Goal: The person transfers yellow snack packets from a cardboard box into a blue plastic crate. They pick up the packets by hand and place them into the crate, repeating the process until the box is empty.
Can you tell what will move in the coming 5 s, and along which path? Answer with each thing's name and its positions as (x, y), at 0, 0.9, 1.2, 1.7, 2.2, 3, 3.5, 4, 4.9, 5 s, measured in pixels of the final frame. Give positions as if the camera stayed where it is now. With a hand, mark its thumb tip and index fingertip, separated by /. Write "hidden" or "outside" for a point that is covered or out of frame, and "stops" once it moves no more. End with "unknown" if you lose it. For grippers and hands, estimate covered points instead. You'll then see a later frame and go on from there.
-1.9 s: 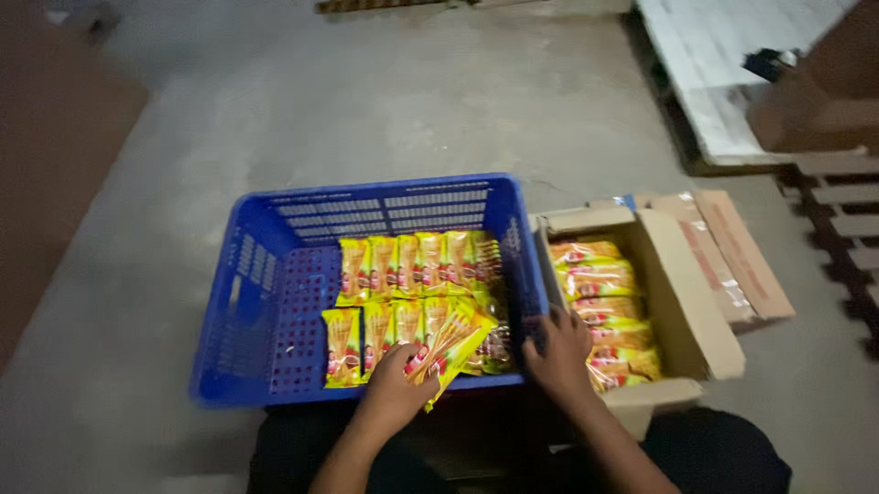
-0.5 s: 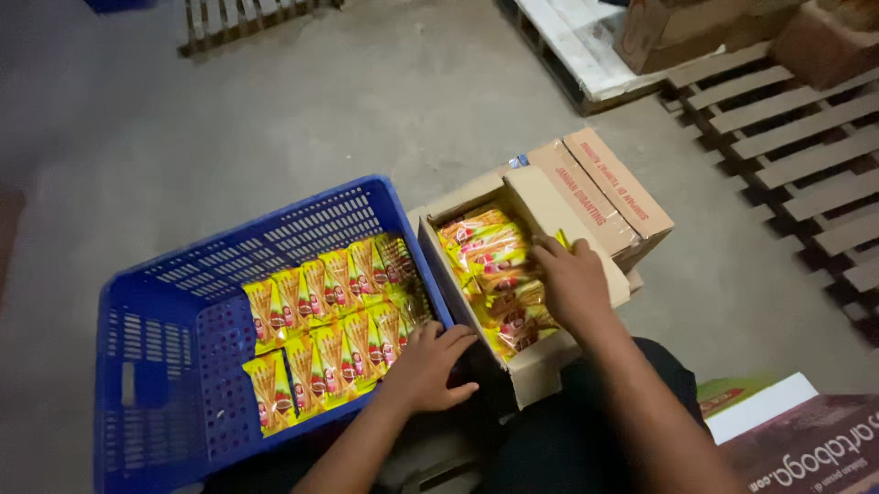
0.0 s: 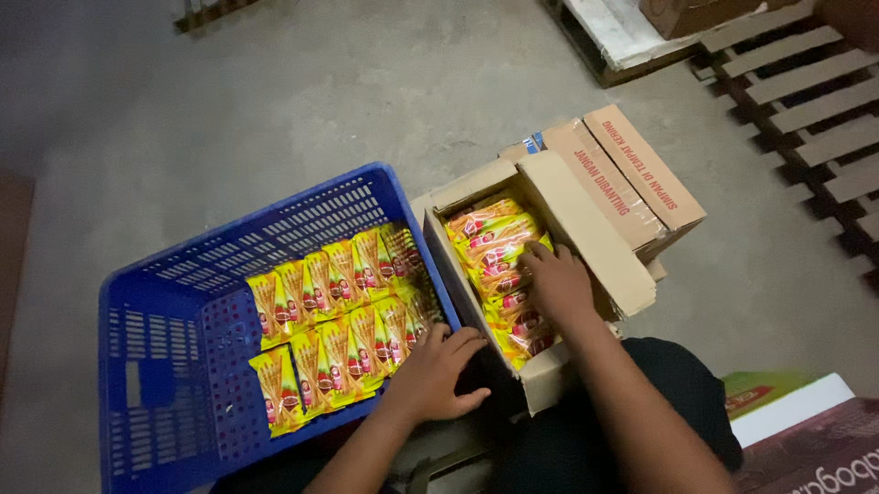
yellow snack packet: (279, 390) (279, 390) (279, 390) (279, 390) (279, 390) (276, 388) (278, 367) (242, 381) (390, 399) (400, 412)
left hand: (489, 400)/(487, 347) (489, 397)/(486, 349) (486, 401)/(484, 353) (424, 363)/(428, 350) (280, 379)/(271, 366) (246, 367)/(282, 368) (306, 337)/(311, 334) (240, 395)/(235, 388) (372, 436)/(372, 408) (389, 439)/(386, 407)
right hand: (540, 289)/(523, 266) (476, 292)/(536, 258) (484, 287)/(540, 254) (524, 332)/(518, 320) (463, 334)/(494, 304) (499, 308)/(502, 291) unknown

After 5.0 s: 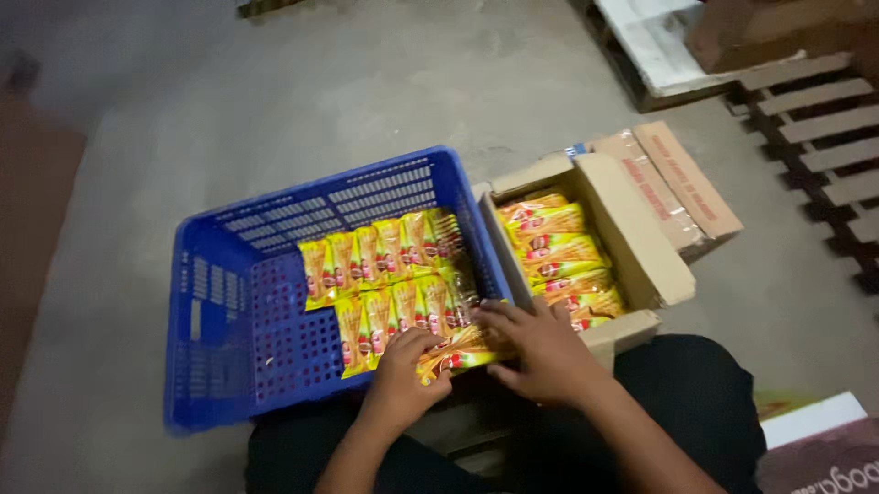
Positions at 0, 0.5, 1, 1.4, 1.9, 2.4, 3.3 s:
yellow snack packet: (460, 354) (531, 359) (594, 282) (581, 280) (582, 278) (574, 274) (579, 281)
left hand: (445, 379)/(444, 351) (518, 384)/(511, 334) (521, 365)/(533, 320) (524, 363)/(533, 318) (532, 359)/(540, 313) (533, 359)/(539, 313) (507, 333)/(508, 320)
right hand: (488, 378)/(468, 320) (570, 383)/(556, 354) (621, 306)/(610, 287) (606, 305)/(591, 290) (551, 298)/(608, 277) (532, 304)/(599, 276) (570, 325)/(571, 315)

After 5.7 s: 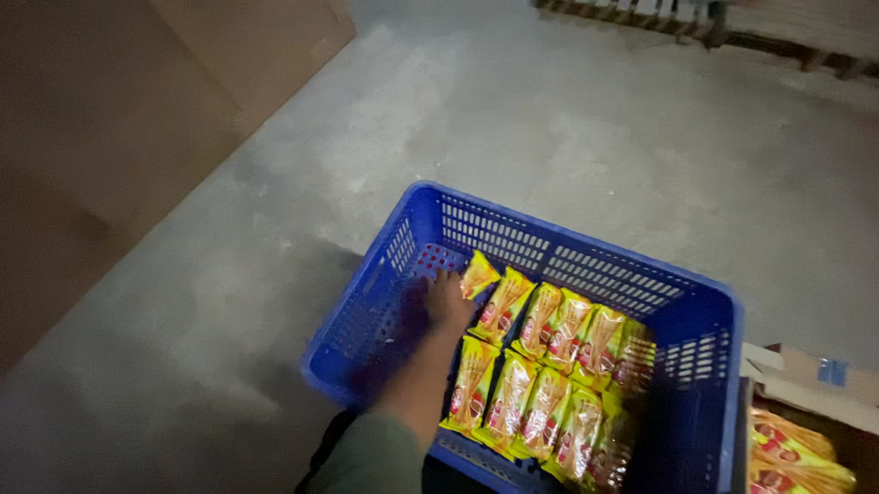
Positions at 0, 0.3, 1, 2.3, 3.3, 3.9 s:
yellow snack packet: (472, 280) (501, 283) outside outside outside outside
left hand: (469, 304)/(460, 289) (494, 316)/(486, 293) outside outside outside outside

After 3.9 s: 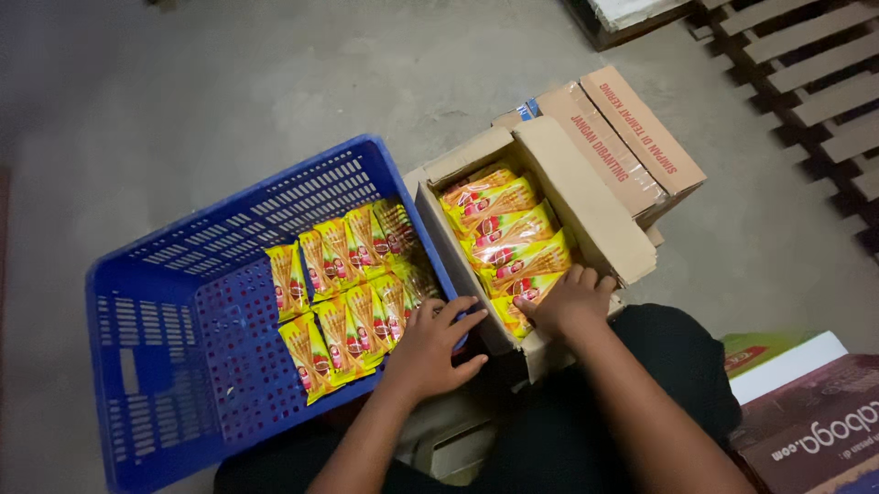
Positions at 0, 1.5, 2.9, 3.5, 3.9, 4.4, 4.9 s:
yellow snack packet: (308, 357) (308, 357) (351, 289) (244, 345) (312, 341) (408, 371) (490, 296)
left hand: (481, 366)/(485, 322) (359, 349)/(364, 332) (370, 303)/(352, 305) (250, 367)/(241, 352) (303, 386)/(299, 351) (394, 406)/(402, 371) (438, 380)/(416, 312)
right hand: (513, 309)/(571, 283) (469, 320)/(480, 298) (550, 287)/(576, 281) (435, 295)/(464, 287) (423, 306)/(442, 288) (450, 395)/(422, 349) (541, 315)/(531, 289)

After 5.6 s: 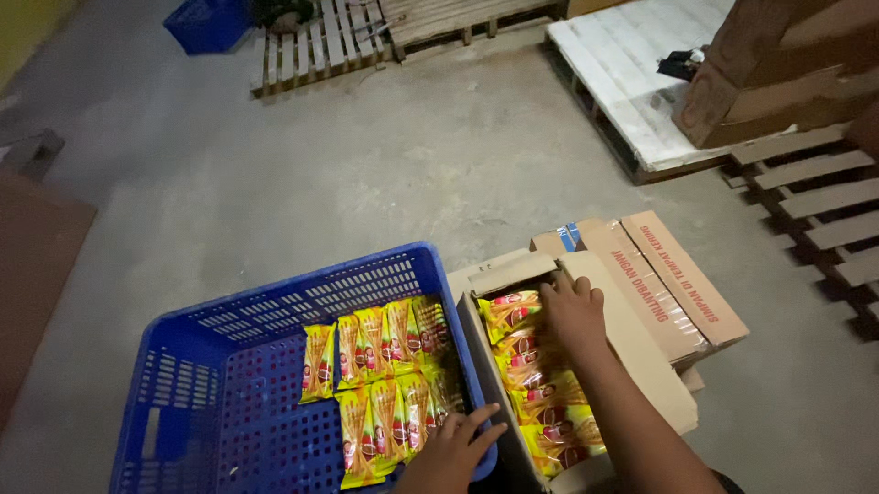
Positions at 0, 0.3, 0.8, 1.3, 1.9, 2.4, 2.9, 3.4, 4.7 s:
yellow snack packet: (317, 362) (317, 362) (317, 362) (317, 362) (317, 362) (317, 362) (317, 360) (343, 347) (400, 424)
left hand: (488, 486)/(507, 432) (495, 483)/(509, 430) outside/(508, 428) outside/(508, 429) outside/(506, 435) (418, 458)/(420, 466) (300, 409)/(303, 420) (336, 372)/(315, 372) (366, 486)/(359, 447)
right hand: (554, 314)/(550, 304) (507, 321)/(548, 291) (492, 327)/(552, 291) (491, 320)/(548, 295) (543, 355)/(547, 335) (506, 426)/(515, 399) (462, 416)/(505, 392) (485, 416)/(512, 376) (455, 427)/(483, 390)

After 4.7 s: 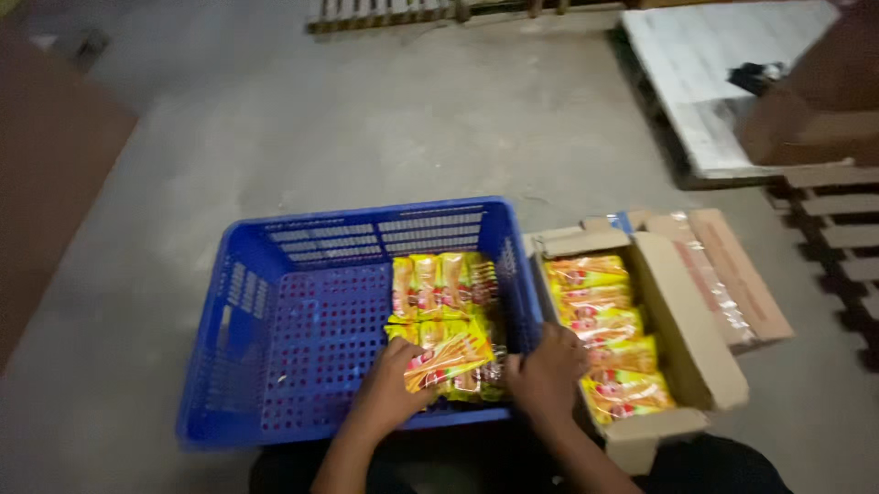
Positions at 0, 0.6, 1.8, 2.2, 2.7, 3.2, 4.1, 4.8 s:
yellow snack packet: (448, 358) (497, 408) (587, 300) (588, 299) (588, 297) (590, 300) (602, 306) (602, 306)
yellow snack packet: (402, 338) (402, 338) (402, 338) (402, 338) (402, 338) (402, 338) (402, 338) (401, 366)
left hand: (434, 396)/(430, 362) (489, 449)/(499, 413) (566, 443)/(580, 393) (564, 445)/(579, 394) (561, 445)/(578, 392) (563, 447)/(574, 394) (409, 398)/(397, 385) (408, 349)/(398, 350)
right hand: (518, 363)/(547, 335) (535, 446)/(524, 404) (603, 323)/(613, 283) (561, 305)/(621, 290) (558, 306)/(635, 294) (593, 320)/(635, 288) (546, 369)/(578, 353) (530, 363)/(561, 337)

